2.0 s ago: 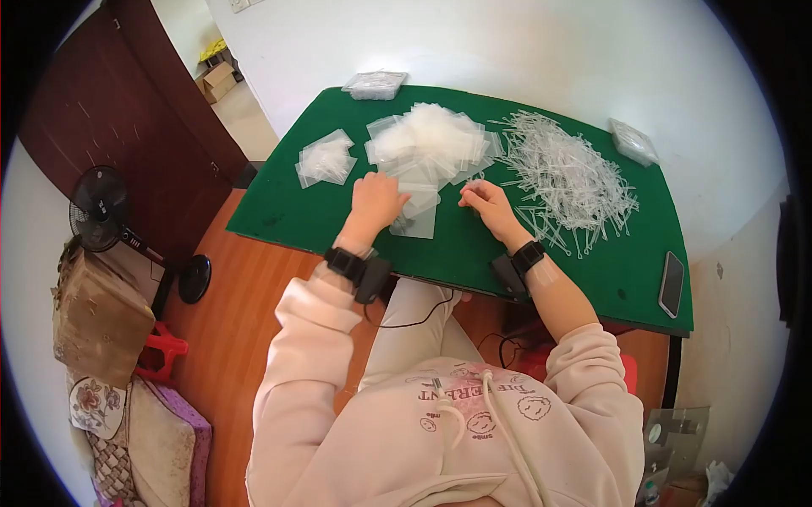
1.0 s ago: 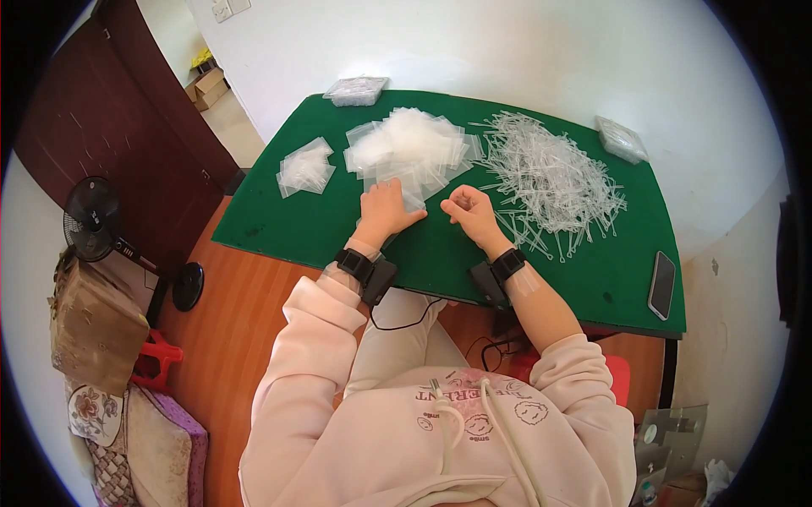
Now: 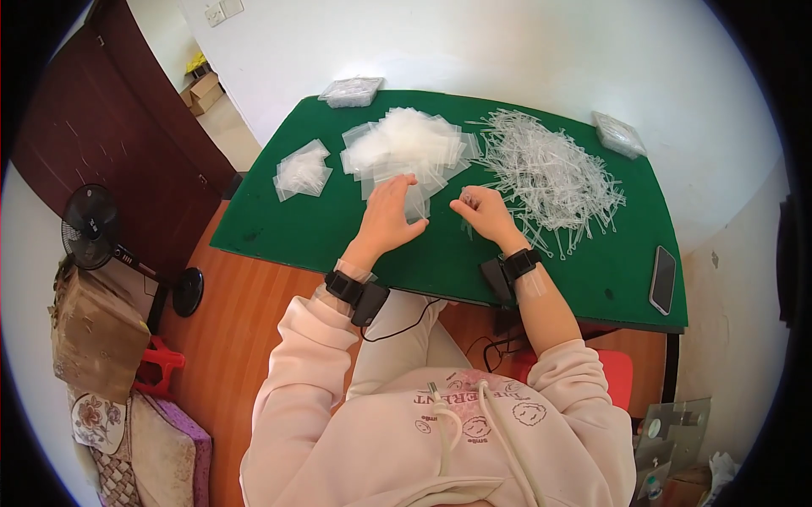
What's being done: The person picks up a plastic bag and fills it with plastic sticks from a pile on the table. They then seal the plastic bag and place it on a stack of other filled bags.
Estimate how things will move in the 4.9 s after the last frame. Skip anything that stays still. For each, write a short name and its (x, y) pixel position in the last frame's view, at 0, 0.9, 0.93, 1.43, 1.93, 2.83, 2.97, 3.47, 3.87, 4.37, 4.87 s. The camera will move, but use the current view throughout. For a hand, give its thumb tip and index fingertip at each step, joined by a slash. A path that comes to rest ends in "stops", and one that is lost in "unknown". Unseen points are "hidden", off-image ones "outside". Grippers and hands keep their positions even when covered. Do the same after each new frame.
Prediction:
clear zip bag: (416, 203) (446, 213) (446, 212) (445, 207) (447, 210) (437, 207) (437, 202) (436, 212) (438, 220) (442, 219) (437, 228)
bunch of clear plastic sticks: (468, 203) (472, 202) (472, 201) (470, 200) (467, 203) (440, 216) (440, 214) (436, 218) (438, 225) (437, 227) (434, 236)
left hand: (420, 217)/(412, 180) (457, 233)/(446, 186) (457, 232)/(446, 187) (455, 224)/(437, 180) (458, 226)/(444, 184) (426, 182)/(424, 154) (427, 186)/(430, 167) (418, 193)/(426, 190) (441, 214)/(438, 202) (438, 221)/(437, 218) (439, 227)/(440, 228)
right hand: (453, 208)/(466, 211) (459, 194)/(463, 201) (460, 193)/(464, 200) (465, 186)/(470, 194) (460, 193)/(464, 197) (449, 202)/(443, 196) (448, 207)/(446, 203) (453, 199)/(455, 202) (454, 197)/(456, 201) unknown

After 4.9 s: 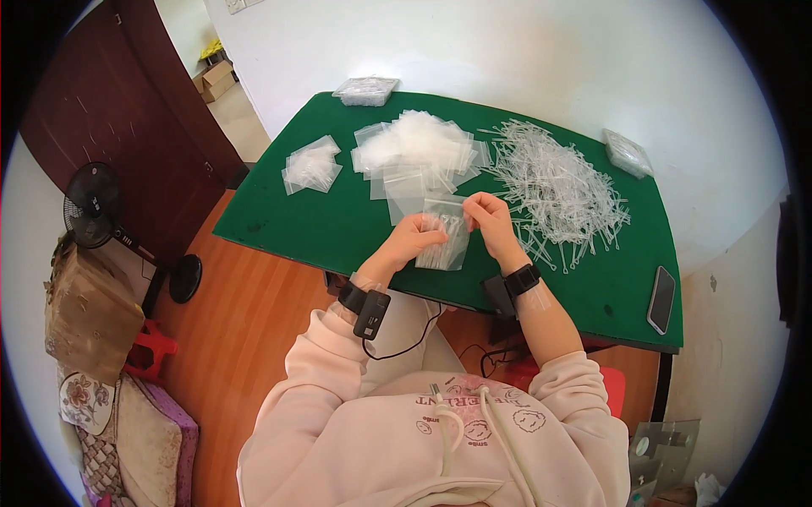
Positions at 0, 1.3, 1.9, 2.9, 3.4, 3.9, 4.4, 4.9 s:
clear zip bag: (444, 233) (444, 245) (464, 253) (450, 264) (452, 244) (459, 254) (459, 243) (455, 251)
bunch of clear plastic sticks: (440, 241) (443, 248) (464, 258) (450, 267) (451, 250) (459, 258) (459, 248) (454, 258)
left hand: (446, 232)/(447, 233) (438, 212)/(438, 218) (456, 223)/(457, 216) (439, 228)/(435, 233) (428, 222)/(424, 224) (439, 225)/(434, 226) (432, 224)/(438, 223) (447, 225)/(446, 225)
right hand: (465, 202)/(466, 208) (463, 219)/(465, 225) (458, 211)/(453, 215) (443, 226)/(446, 231) (465, 211)/(467, 209) (456, 226)/(456, 223) (466, 211)/(465, 216) (461, 209)/(457, 211)

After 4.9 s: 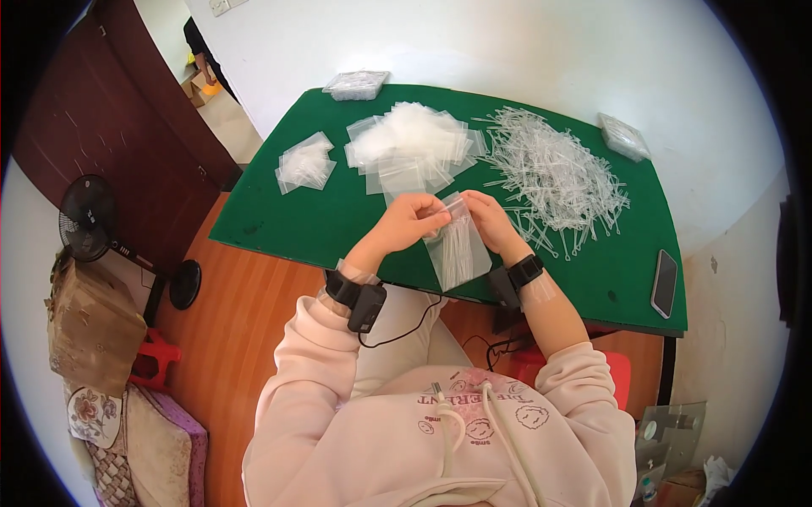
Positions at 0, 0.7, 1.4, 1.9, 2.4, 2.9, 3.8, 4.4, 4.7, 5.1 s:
clear zip bag: (455, 243) (459, 242) (460, 245) (459, 242) (461, 249) (437, 231) (304, 173) stops
bunch of clear plastic sticks: (454, 251) (459, 243) (459, 251) (458, 246) (461, 252) (439, 235) (304, 177) stops
left hand: (446, 216)/(444, 217) (446, 212)/(441, 214) (438, 217)/(434, 216) (430, 224)/(424, 222) (444, 221)/(438, 218) (399, 224)/(400, 226) (428, 179)/(426, 161) (470, 190)/(470, 175) (471, 202)/(470, 181) (468, 199)/(463, 177)
right hand: (459, 200)/(455, 203) (459, 205)/(462, 212) (449, 216)/(451, 212) (462, 209)/(464, 207) (454, 209)/(453, 211) (466, 202)/(466, 204) (458, 206)/(458, 209) (536, 159)/(537, 156) (496, 151)/(495, 144) (500, 155)/(497, 149)

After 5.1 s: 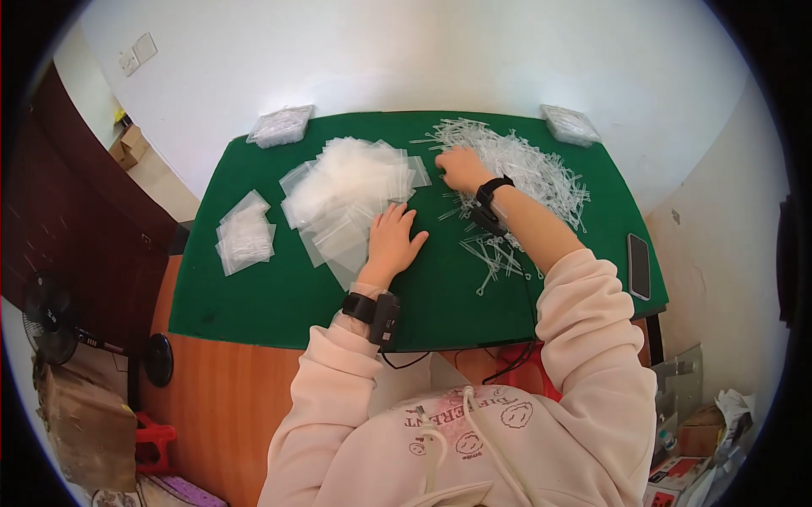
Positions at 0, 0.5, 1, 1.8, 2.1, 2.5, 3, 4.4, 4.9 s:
bunch of clear plastic sticks: hidden hidden hidden hidden hidden hidden (478, 210) (422, 213) (436, 232)
left hand: (423, 234)/(413, 212) (430, 227)/(422, 206) (434, 229)/(429, 209) (431, 229)/(428, 221) (433, 228)/(430, 220) (432, 228)/(429, 221) (433, 218)/(431, 208) (415, 217)/(423, 211) (431, 238)/(439, 235)
right hand: (446, 176)/(442, 170) (440, 147)/(435, 143) (449, 159)/(439, 154) (517, 183)/(506, 175) (525, 194)/(518, 178) (521, 202)/(517, 195) (491, 210)/(485, 208) (474, 225)/(471, 221) (472, 233)/(459, 230)

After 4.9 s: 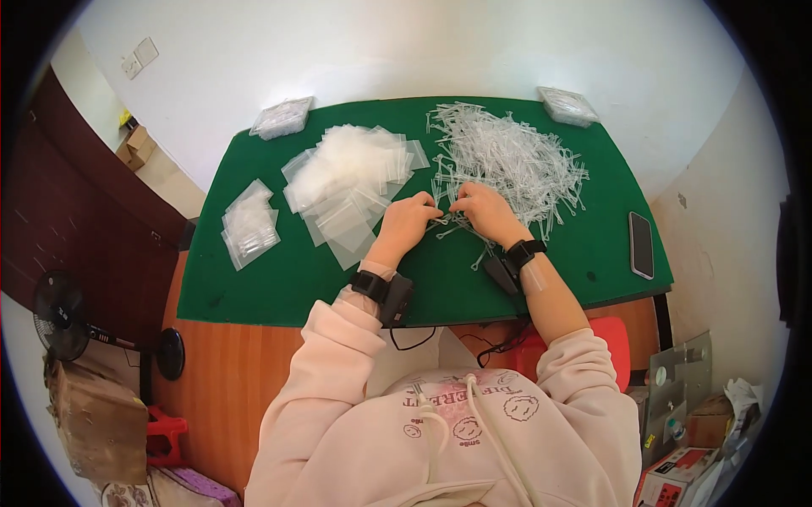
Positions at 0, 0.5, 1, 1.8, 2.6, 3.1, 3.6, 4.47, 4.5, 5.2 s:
bunch of clear plastic sticks: (434, 210) (427, 199) (426, 199) (435, 209) (427, 193) (437, 204) (439, 199) (426, 207) (426, 208) (420, 201)
left hand: (429, 216)/(437, 213) (426, 200)/(426, 198) (425, 197)/(423, 197) (433, 221)/(434, 221) (424, 194)/(425, 197) (429, 204)/(434, 203) (433, 205)/(434, 200) (423, 193)/(431, 193) (423, 193)/(432, 191) (418, 190)/(426, 186)
right hand: (469, 210)/(457, 208) (463, 209)/(460, 209) (453, 227)/(450, 226) (465, 196)/(463, 193) (475, 192)/(470, 189) (475, 190)/(472, 190) (473, 187)/(468, 183) (447, 212)/(440, 215) (447, 212)/(440, 215) (461, 203)/(465, 202)

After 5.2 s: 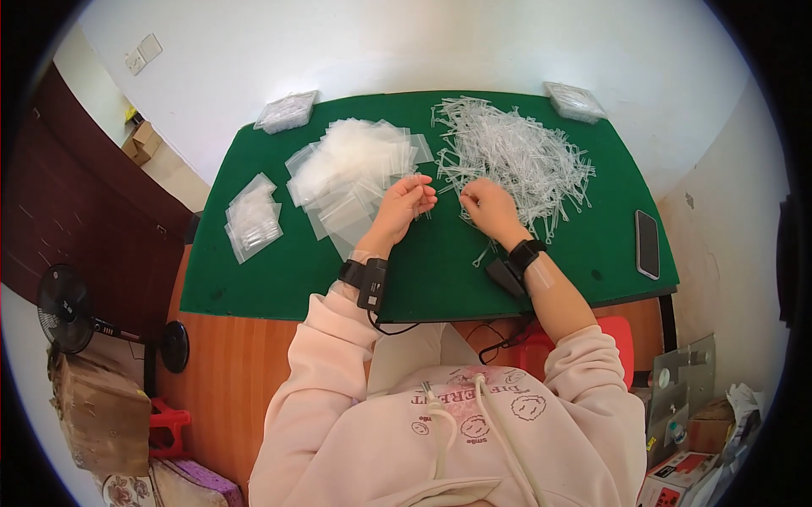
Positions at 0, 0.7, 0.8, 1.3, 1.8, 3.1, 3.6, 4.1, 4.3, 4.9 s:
bunch of clear plastic sticks: (424, 196) (417, 195) (416, 196) (446, 196) (435, 203) (435, 210) (444, 211) (445, 208) (445, 212) (437, 205)
left hand: (422, 185)/(430, 181) (418, 182)/(426, 179) (419, 184)/(426, 181) (449, 207)/(446, 206) (437, 193)/(448, 189) (442, 199)/(450, 195) (444, 202)/(453, 198) (446, 205)/(455, 201) (447, 207)/(455, 204) (445, 200)/(450, 206)
right hand: (465, 199)/(470, 197) (469, 209)/(472, 207) (467, 206)/(470, 205) (462, 191)/(459, 187) (472, 179)/(465, 185) (446, 211)/(449, 212) (450, 214)/(455, 204) (454, 208)/(453, 187) (462, 203)/(462, 184) (480, 255)/(476, 240)

